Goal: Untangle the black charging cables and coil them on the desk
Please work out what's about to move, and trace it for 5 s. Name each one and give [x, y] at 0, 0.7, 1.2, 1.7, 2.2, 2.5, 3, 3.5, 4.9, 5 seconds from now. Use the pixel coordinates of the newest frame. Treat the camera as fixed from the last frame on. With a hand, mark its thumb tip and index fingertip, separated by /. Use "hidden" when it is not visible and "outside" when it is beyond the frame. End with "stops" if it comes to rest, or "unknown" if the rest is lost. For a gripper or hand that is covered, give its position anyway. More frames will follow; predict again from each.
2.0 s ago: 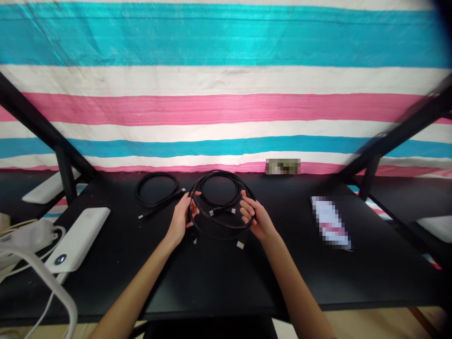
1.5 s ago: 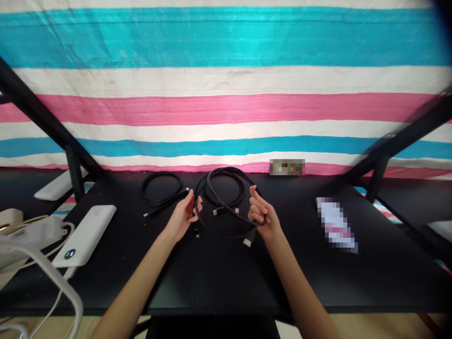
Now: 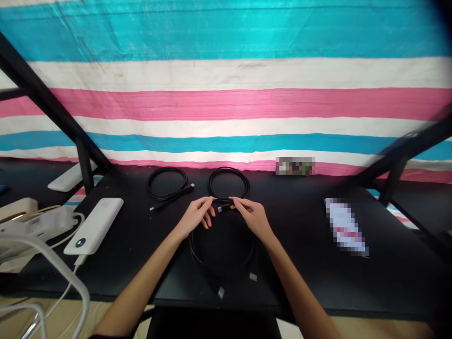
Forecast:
black charging cable: [223, 239] [224, 242] [224, 241] [227, 242] [227, 229] [232, 211] [218, 203] [229, 203] [229, 196] [226, 195]
left hand: [216, 198]/[219, 202] [219, 202]/[218, 203] [218, 208]/[218, 206] [221, 205]/[219, 214] [214, 201]/[200, 214] [211, 203]/[197, 218] [194, 192]/[183, 211] [210, 196]/[199, 210] [213, 199]/[210, 197] [212, 197]/[208, 196]
right hand: [234, 201]/[228, 198] [233, 206]/[225, 198] [231, 207]/[225, 200] [232, 207]/[227, 205] [243, 198]/[236, 196] [254, 191]/[251, 190] [229, 206]/[229, 196] [249, 195]/[245, 194] [245, 197]/[245, 191] [242, 199]/[240, 193]

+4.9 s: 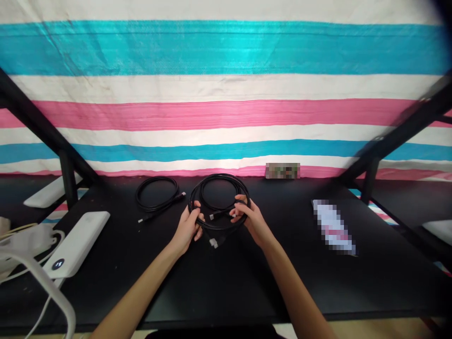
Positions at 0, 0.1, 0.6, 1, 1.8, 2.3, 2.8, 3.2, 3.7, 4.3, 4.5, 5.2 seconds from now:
black charging cable: [220, 202] [216, 202] [218, 199] [220, 196] [211, 209] [221, 242] [217, 250] [217, 250] [225, 222] stops
left hand: [204, 206]/[200, 205] [202, 205]/[199, 204] [207, 206]/[205, 212] [214, 217]/[203, 227] [193, 197]/[192, 200] [209, 209]/[210, 215] [212, 217]/[213, 214] [209, 215]/[213, 214] [203, 202]/[210, 205] [206, 210]/[205, 204] [207, 210]/[205, 204] [204, 207]/[206, 206]
right hand: [235, 203]/[235, 197] [231, 205]/[231, 200] [231, 203]/[227, 201] [231, 203]/[231, 202] [226, 214]/[222, 211] [232, 201]/[226, 198] [221, 213]/[217, 210] [221, 212]/[217, 213] [242, 196]/[239, 194] [241, 196]/[239, 194] [240, 196]/[241, 191] [244, 194]/[242, 196]

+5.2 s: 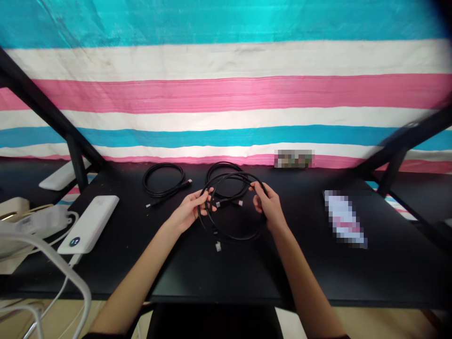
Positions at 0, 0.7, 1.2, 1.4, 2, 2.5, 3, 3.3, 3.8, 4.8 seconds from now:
black charging cable: [233, 206] [234, 207] [238, 207] [238, 206] [240, 194] [232, 196] [234, 196] [235, 197] [235, 194] [232, 200]
left hand: [212, 194]/[213, 193] [213, 196]/[212, 187] [210, 193]/[217, 202] [211, 195]/[214, 202] [215, 200]/[214, 202] [201, 193]/[206, 202] [207, 193]/[210, 203] [211, 195]/[214, 202] [214, 197]/[220, 203] [210, 195]/[197, 178]
right hand: [254, 182]/[250, 184] [250, 184]/[247, 185] [253, 185]/[254, 184] [253, 186]/[253, 183] [273, 178]/[262, 175] [262, 179]/[251, 181] [265, 180]/[253, 182] [262, 179]/[251, 176] [263, 182]/[254, 176] [249, 197]/[244, 195]

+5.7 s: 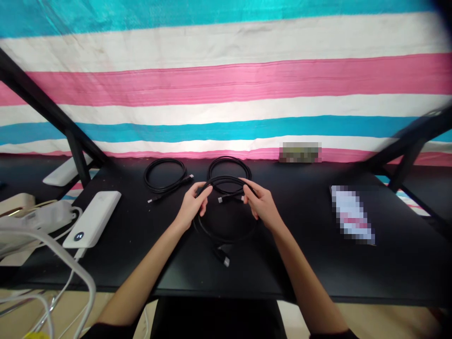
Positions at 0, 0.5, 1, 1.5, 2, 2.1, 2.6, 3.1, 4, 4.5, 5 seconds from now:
black charging cable: [227, 210] [225, 227] [227, 219] [225, 202] [229, 200] [229, 200] [240, 188] [239, 190] [237, 190] [235, 204] [236, 207]
left hand: [213, 187]/[211, 188] [215, 196]/[217, 194] [219, 191]/[213, 201] [206, 184]/[193, 204] [212, 188]/[197, 211] [212, 189]/[198, 209] [224, 202]/[220, 202] [224, 203]/[224, 198] [233, 218]/[243, 207] [224, 229]/[242, 223] [227, 223]/[236, 214]
right hand: [243, 186]/[238, 178] [233, 195]/[229, 189] [240, 187]/[236, 188] [243, 186]/[236, 186] [249, 189]/[264, 205] [251, 187]/[266, 204] [260, 189]/[275, 208] [258, 196]/[273, 212] [259, 191]/[273, 208] [256, 178]/[250, 171] [256, 178]/[249, 185]

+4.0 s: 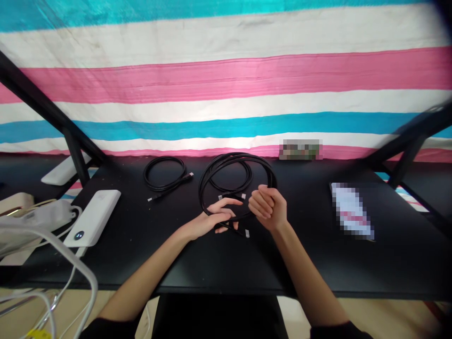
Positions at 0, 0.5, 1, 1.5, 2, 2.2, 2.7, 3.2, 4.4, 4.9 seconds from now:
black charging cable: [237, 187] [236, 202] [236, 204] [228, 211] [225, 216] [226, 216] [226, 219] [227, 221] [227, 184] [226, 177]
left hand: [233, 216]/[243, 204] [225, 226]/[242, 221] [227, 220]/[236, 212] [218, 191]/[217, 179] [216, 192]/[215, 187] [215, 192]/[216, 189] [218, 193]/[223, 184] [217, 192]/[222, 187] [221, 191]/[229, 186] [222, 182]/[223, 185]
right hand: [260, 188]/[274, 205] [256, 176]/[250, 169] [257, 176]/[249, 182] [240, 184]/[237, 179] [236, 189]/[231, 184] [235, 190]/[231, 182] [236, 191]/[231, 184] [235, 191]/[229, 186] [248, 179]/[243, 179] [237, 184]/[236, 176]

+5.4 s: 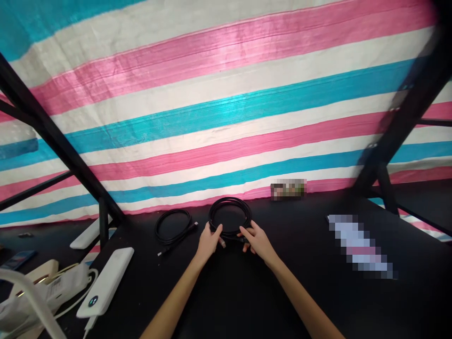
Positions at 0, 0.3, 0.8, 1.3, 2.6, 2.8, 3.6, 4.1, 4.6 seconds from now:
black charging cable: [174, 228] [174, 228] [174, 228] [175, 231] [172, 221] [187, 219] [220, 248] [222, 245] [226, 251]
left hand: [223, 224]/[219, 224] [222, 225]/[218, 224] [214, 222]/[205, 218] [193, 234]/[192, 231] [186, 226]/[183, 219] [196, 237]/[199, 226] [250, 304]/[250, 257] [227, 258]/[225, 248] [207, 230]/[217, 245]
right hand: [238, 226]/[241, 220] [240, 225]/[242, 226] [245, 222]/[246, 219] [251, 221]/[249, 217] [246, 223]/[245, 223] [244, 222]/[239, 223] [236, 230]/[233, 222] [241, 224]/[239, 225] [240, 224]/[237, 225]

